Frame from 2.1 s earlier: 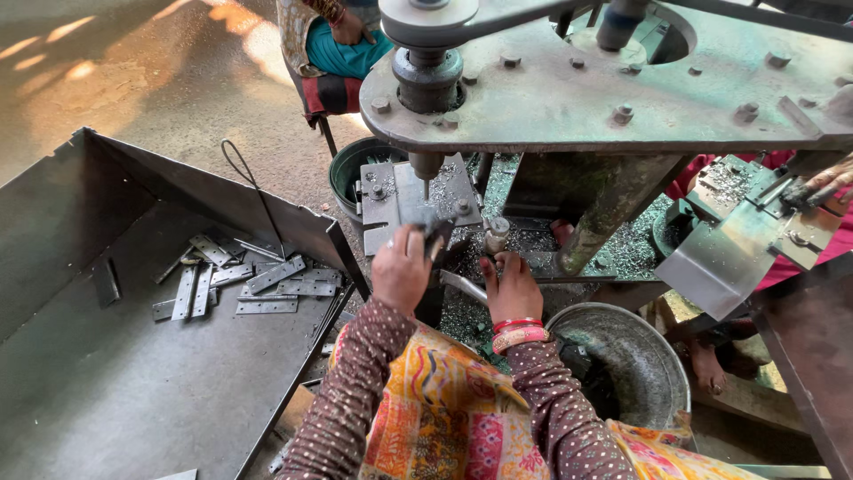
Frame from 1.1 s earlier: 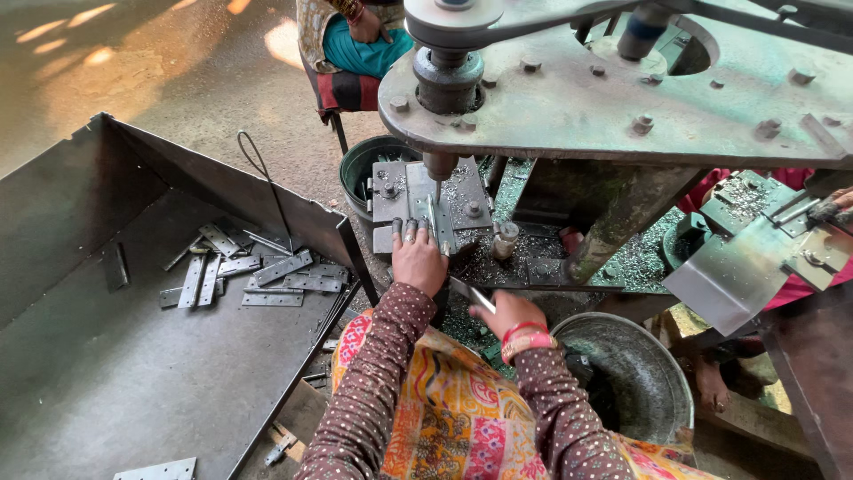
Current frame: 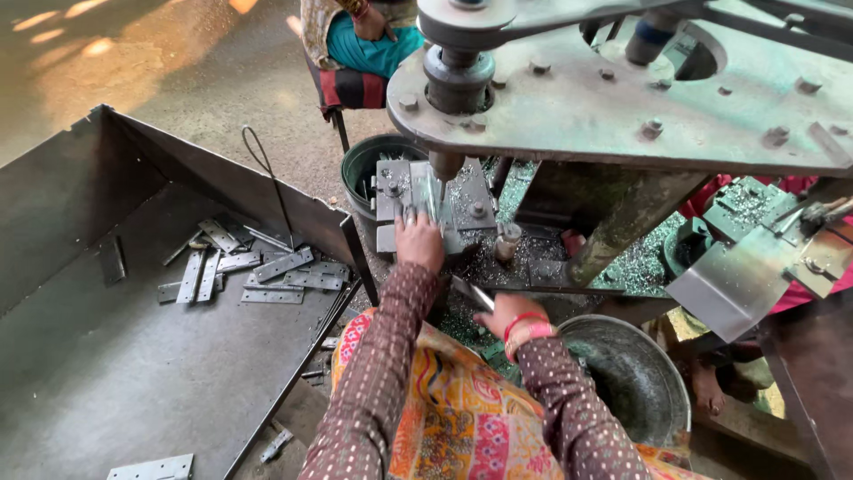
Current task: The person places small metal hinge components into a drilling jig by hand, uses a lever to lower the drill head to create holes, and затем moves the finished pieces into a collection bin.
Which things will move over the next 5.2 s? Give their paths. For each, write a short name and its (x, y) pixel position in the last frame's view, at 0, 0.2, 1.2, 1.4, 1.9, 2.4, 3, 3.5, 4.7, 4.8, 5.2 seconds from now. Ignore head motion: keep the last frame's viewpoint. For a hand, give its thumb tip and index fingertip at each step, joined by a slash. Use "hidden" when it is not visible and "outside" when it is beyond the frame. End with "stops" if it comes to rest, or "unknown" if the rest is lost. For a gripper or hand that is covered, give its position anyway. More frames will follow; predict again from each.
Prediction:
metal drill lever handle: (477, 296) (476, 306) (494, 315) (495, 300) (494, 307) (494, 303) (486, 301) (483, 305) (480, 292) (480, 309) (480, 291)
steel butt hinge: (425, 195) (426, 187) (432, 179) (432, 179) (432, 179) (432, 179) (432, 179) (432, 179) (432, 179) (429, 166) (426, 166)
steel butt hinge: (283, 264) (283, 264) (283, 264) (283, 264) (301, 266) (303, 297) (362, 212) (415, 217) (437, 218) stops
left hand: (432, 233)/(428, 227) (431, 225)/(428, 223) (417, 236)/(413, 226) (331, 262)/(316, 250) (300, 281)/(289, 269) (289, 312)/(287, 299) (360, 237)/(352, 215) (414, 251)/(405, 222) (444, 249)/(432, 228) (440, 246)/(431, 227) (434, 244)/(427, 234)
right hand: (476, 323)/(500, 321) (476, 325)/(497, 324) (495, 331)/(517, 334) (499, 316)/(523, 324) (494, 322)/(521, 328) (493, 317)/(519, 322) (489, 318)/(513, 324) (485, 320)/(507, 325) (484, 316)/(503, 312) (488, 332)/(504, 330) (483, 315)/(502, 310)

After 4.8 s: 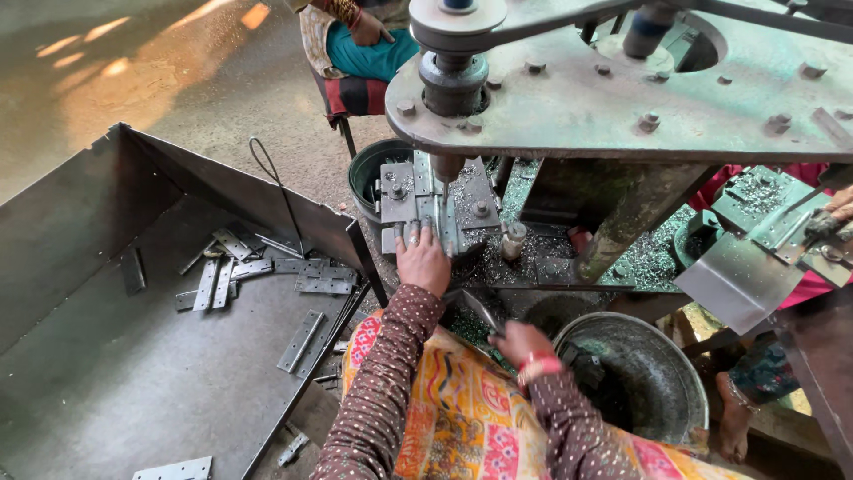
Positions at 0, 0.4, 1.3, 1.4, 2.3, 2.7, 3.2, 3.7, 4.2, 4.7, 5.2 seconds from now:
metal drill lever handle: (482, 313) (482, 295) (482, 324) (485, 317) (466, 292) (481, 296) (482, 301) (471, 293) (477, 304) (479, 327) (477, 301)
steel butt hinge: (436, 221) (434, 222) (430, 199) (429, 190) (429, 205) (458, 253) (416, 226) (436, 231) (434, 223) (431, 228) (428, 212)
left hand: (440, 251)/(431, 233) (434, 250)/(428, 240) (435, 235)/(431, 228) (433, 238)/(431, 231) (435, 246)/(433, 244) (444, 264)/(440, 260) (430, 241)/(407, 221) (446, 261)/(433, 244) (434, 247)/(426, 238) (434, 251)/(425, 240) (431, 240)/(425, 236)
right hand: (490, 336)/(506, 334) (485, 319)/(504, 314) (486, 343)/(505, 347) (487, 343)/(506, 345) (481, 298)/(503, 307) (494, 277)/(510, 287) (491, 282)/(508, 296) (483, 287)/(504, 301) (479, 326)/(503, 323) (485, 347)/(502, 346) (484, 330)/(500, 325)

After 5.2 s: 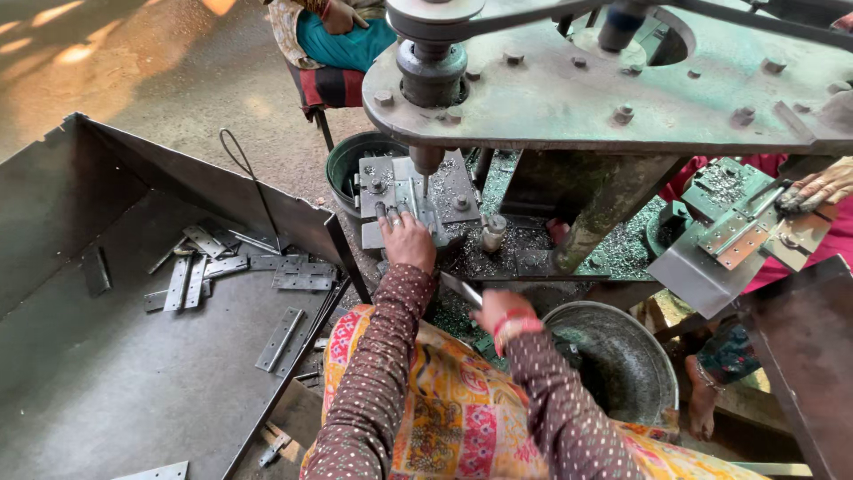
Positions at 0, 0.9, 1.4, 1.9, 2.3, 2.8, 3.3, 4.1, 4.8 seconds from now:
metal drill lever handle: (465, 291) (470, 309) (469, 305) (471, 307) (481, 296) (479, 295) (484, 293) (486, 293) (482, 299)
steel butt hinge: (414, 203) (416, 201) (416, 182) stops
steel butt hinge: (281, 341) (281, 341) (281, 341) (281, 341) (281, 341) (254, 349) (272, 361) (271, 350) (395, 230)
left hand: (418, 231)/(411, 226) (418, 233)/(413, 228) (419, 233)/(416, 228) (412, 206)/(410, 199) (323, 284)/(313, 270) (273, 346)/(266, 345) (250, 333)/(219, 338) (247, 334)/(238, 342) (379, 238)/(364, 229)
right hand: (472, 319)/(488, 314) (475, 327)/(491, 324) (473, 334)/(491, 334) (472, 324)/(494, 329) (486, 316)/(505, 311) (486, 308)/(502, 302) (489, 306)/(506, 300) (487, 307)/(505, 302) (481, 310)/(496, 305)

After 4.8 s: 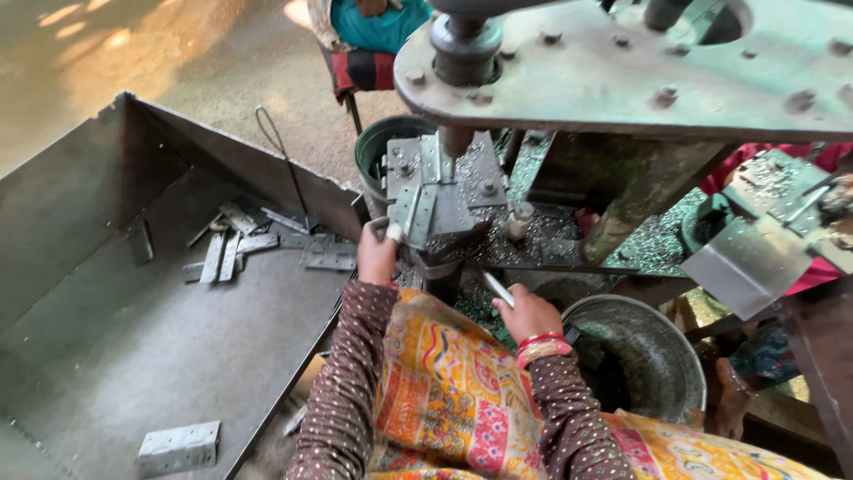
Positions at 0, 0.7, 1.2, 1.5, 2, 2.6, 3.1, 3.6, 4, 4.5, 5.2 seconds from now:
metal drill lever handle: (497, 288) (489, 275) (493, 293) (486, 274) (488, 286) (488, 288) (490, 298) (483, 280) (479, 279) (480, 277) (487, 280)
steel butt hinge: (413, 213) (444, 209) (445, 195) (440, 192) (438, 178) (437, 179) (433, 166) (456, 239) (431, 202) (447, 217) (440, 196)
left hand: (397, 223)/(382, 213) (451, 234)/(439, 218) (448, 229)/(438, 214) (443, 226)/(437, 211) (441, 218)/(437, 211) (440, 211)/(436, 202) (433, 196)/(432, 191) (448, 252)/(445, 240) (440, 206)/(437, 204) (453, 241)/(438, 221) (440, 228)/(436, 222)
right hand: (495, 299)/(511, 296) (493, 299)/(513, 293) (497, 321)/(515, 322) (494, 302)/(513, 298) (494, 308)/(513, 310) (492, 309)/(515, 314) (493, 322)/(510, 322) (490, 280)/(509, 289) (491, 277)/(511, 286) (491, 280)/(510, 290) (491, 303)/(509, 298)

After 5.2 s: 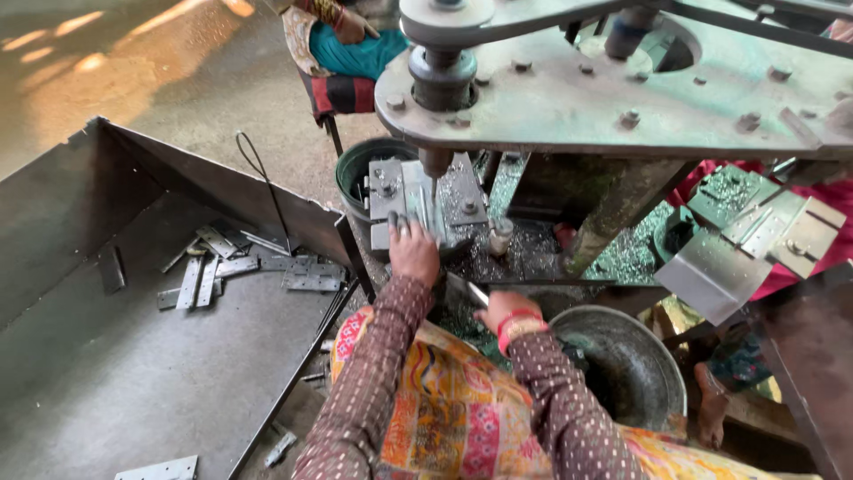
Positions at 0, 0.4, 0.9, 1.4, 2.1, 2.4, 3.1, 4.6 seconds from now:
metal drill lever handle: (472, 292) (472, 305) (471, 316) (475, 313) (483, 318) (485, 317) (479, 311) (473, 298)
steel butt hinge: (424, 211) (419, 196) (421, 194) (416, 181) stops
steel butt hinge: (313, 276) (313, 276) (313, 276) (313, 276) (312, 287) (313, 280) (290, 251) (427, 221)
left hand: (424, 242)/(421, 236) (420, 236)/(415, 229) (429, 226)/(418, 220) (420, 217)/(413, 209) (308, 296)/(304, 269) (312, 291)/(310, 281) (290, 262)/(283, 249) (445, 236)/(424, 227)
right hand: (476, 315)/(494, 309) (475, 329)/(493, 330) (479, 333)/(498, 335) (475, 333)/(497, 337) (487, 338)/(511, 339) (489, 339)/(514, 342) (485, 332)/(506, 332) (480, 325)/(501, 321)

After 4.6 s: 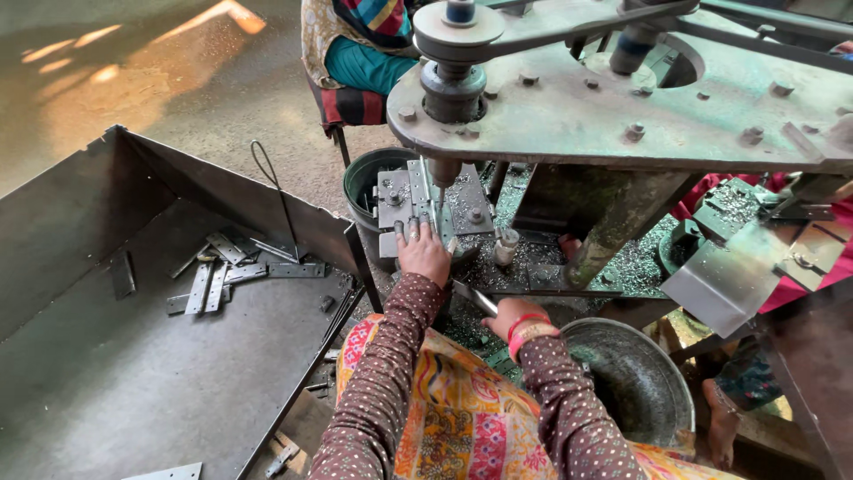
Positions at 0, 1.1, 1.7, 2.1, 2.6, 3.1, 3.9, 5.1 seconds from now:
metal drill lever handle: (478, 299) (479, 302) (478, 301) (474, 323) (477, 305) (476, 290) (480, 292) (475, 310)
steel butt hinge: (435, 221) (438, 227) (428, 206) (426, 215) (428, 197) (425, 189) (447, 245) (434, 226)
left hand: (451, 237)/(431, 229) (431, 252)/(427, 235) (428, 240)/(424, 234) (428, 242)/(422, 235) (435, 227)/(428, 226) (426, 220)/(424, 224) (435, 272)/(438, 250) (436, 248)/(426, 241)
right hand: (485, 324)/(506, 321) (489, 325)/(503, 321) (487, 324)/(502, 319) (484, 341)/(499, 342) (482, 327)/(499, 327) (482, 314)/(503, 316) (489, 271)/(508, 268) (477, 330)/(500, 328)

